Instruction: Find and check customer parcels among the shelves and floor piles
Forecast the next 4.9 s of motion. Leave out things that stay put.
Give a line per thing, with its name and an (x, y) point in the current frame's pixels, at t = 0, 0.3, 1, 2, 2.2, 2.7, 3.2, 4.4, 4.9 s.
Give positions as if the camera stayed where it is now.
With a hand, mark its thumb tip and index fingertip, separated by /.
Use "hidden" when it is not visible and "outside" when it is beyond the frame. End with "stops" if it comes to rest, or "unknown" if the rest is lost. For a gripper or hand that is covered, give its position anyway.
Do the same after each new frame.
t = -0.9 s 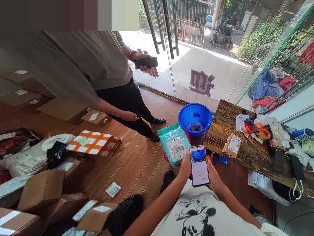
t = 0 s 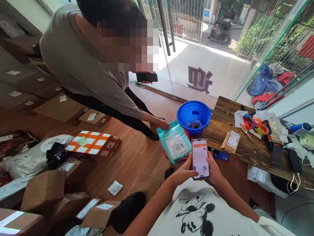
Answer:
smartphone: (200, 159) (200, 158) (199, 156) (199, 159) (199, 158) (200, 157) (211, 157) hidden hidden
right hand: (205, 157)/(202, 149) (203, 167)/(203, 148) (196, 169)/(199, 147) (207, 153)/(200, 148) (208, 152)/(201, 148) (209, 151)/(201, 147) (223, 149)/(210, 147) (222, 146)/(239, 146) (218, 146)/(231, 145)

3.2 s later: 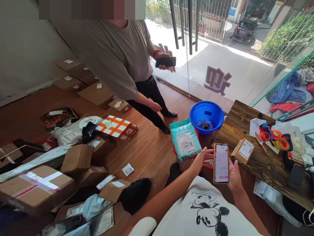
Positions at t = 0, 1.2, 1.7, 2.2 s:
small brown box with shipping label: (243, 151) (243, 150) (239, 148) (185, 146)
left hand: (208, 146)/(215, 153) (152, 199)/(151, 200) (142, 197)/(140, 199) unknown
right hand: (236, 158)/(221, 153) (232, 152)/(251, 156) (229, 153)/(242, 154) (179, 162)/(195, 146)

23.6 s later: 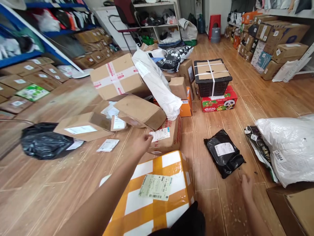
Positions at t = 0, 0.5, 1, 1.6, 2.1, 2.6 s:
small black plastic parcel: (224, 153) (222, 154) (221, 196) stops
cardboard box with red print: (166, 136) (176, 133) (185, 130) (178, 129) (205, 141) (225, 127)
long plain cardboard box: (140, 111) (140, 111) (142, 118) (135, 140) (135, 140) hidden

